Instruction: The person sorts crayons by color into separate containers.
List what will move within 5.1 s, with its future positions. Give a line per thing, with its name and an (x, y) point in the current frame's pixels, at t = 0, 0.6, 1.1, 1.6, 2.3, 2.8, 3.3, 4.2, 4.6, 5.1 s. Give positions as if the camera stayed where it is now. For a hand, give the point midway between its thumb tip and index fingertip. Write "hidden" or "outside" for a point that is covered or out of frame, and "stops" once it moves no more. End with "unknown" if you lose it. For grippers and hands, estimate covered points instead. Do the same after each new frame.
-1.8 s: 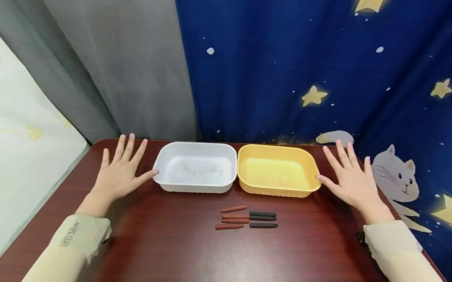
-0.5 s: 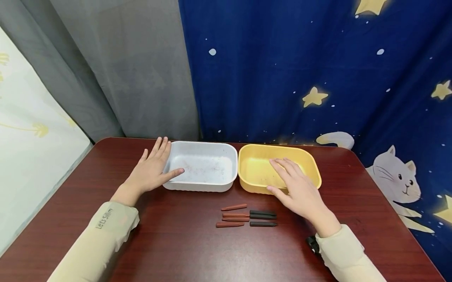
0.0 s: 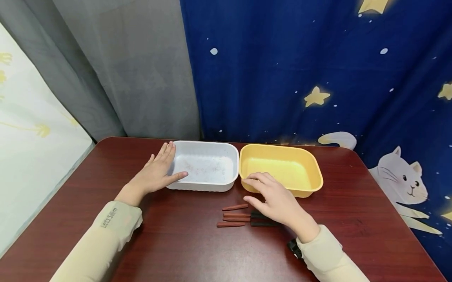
reddish-brown crayon: (235, 207) (235, 207) (235, 207) (232, 209) (228, 208) (218, 201) (210, 185) (197, 168) (198, 172) (203, 177)
right hand: (239, 190) (229, 204) (226, 209) (230, 210) (226, 210) (215, 203) (207, 187) (195, 170) stops

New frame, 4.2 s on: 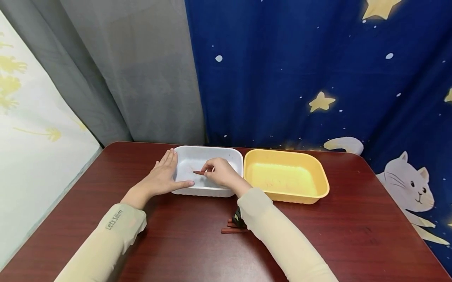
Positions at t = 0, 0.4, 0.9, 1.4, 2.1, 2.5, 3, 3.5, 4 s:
reddish-brown crayon: (201, 172) (203, 177) (207, 182) stops
right hand: (200, 175) (201, 178) (201, 178) (211, 173) (230, 199) (231, 216) (234, 221) (233, 221) (227, 212)

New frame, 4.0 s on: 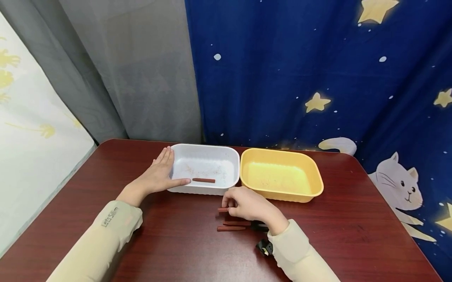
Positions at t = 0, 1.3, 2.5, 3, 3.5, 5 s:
reddish-brown crayon: (225, 210) (209, 173) (207, 176) stops
right hand: (223, 210) (207, 175) (204, 177) (205, 173) (219, 174) (228, 224)

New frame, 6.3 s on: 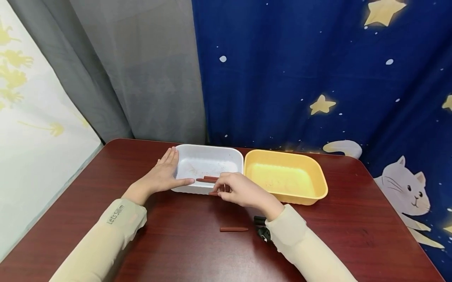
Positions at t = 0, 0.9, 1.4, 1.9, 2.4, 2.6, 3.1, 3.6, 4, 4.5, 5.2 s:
reddish-brown crayon: (216, 193) (206, 176) (209, 177) (209, 178) (212, 185) stops
reddish-brown crayon: (234, 229) (234, 229) (234, 229) (234, 229) (234, 229) (234, 229) (234, 229) (234, 229) (229, 230) (228, 228) (223, 214)
right hand: (212, 194) (202, 177) (204, 177) (205, 179) (205, 174) (209, 175) (216, 192) (224, 219) (226, 230) (226, 229) (219, 216)

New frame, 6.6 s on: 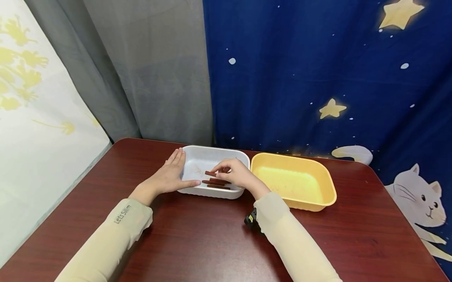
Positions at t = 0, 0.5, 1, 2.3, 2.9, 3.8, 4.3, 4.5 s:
right hand: (210, 175) (209, 173) (210, 176) (240, 168) (293, 179) (310, 180) unknown

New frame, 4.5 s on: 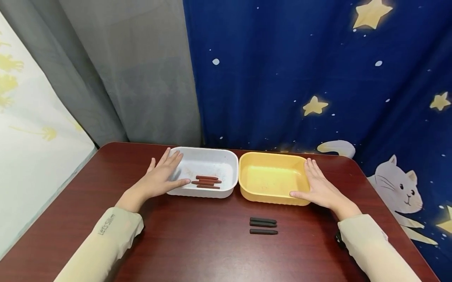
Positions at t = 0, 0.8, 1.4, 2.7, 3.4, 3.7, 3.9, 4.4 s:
black crayon: (263, 220) (263, 220) (263, 220) (264, 224) (262, 218) (260, 210) (261, 203) (267, 184)
left hand: (182, 168) (232, 192) (255, 214) (251, 225) (248, 219) (248, 210) (249, 203) (256, 183)

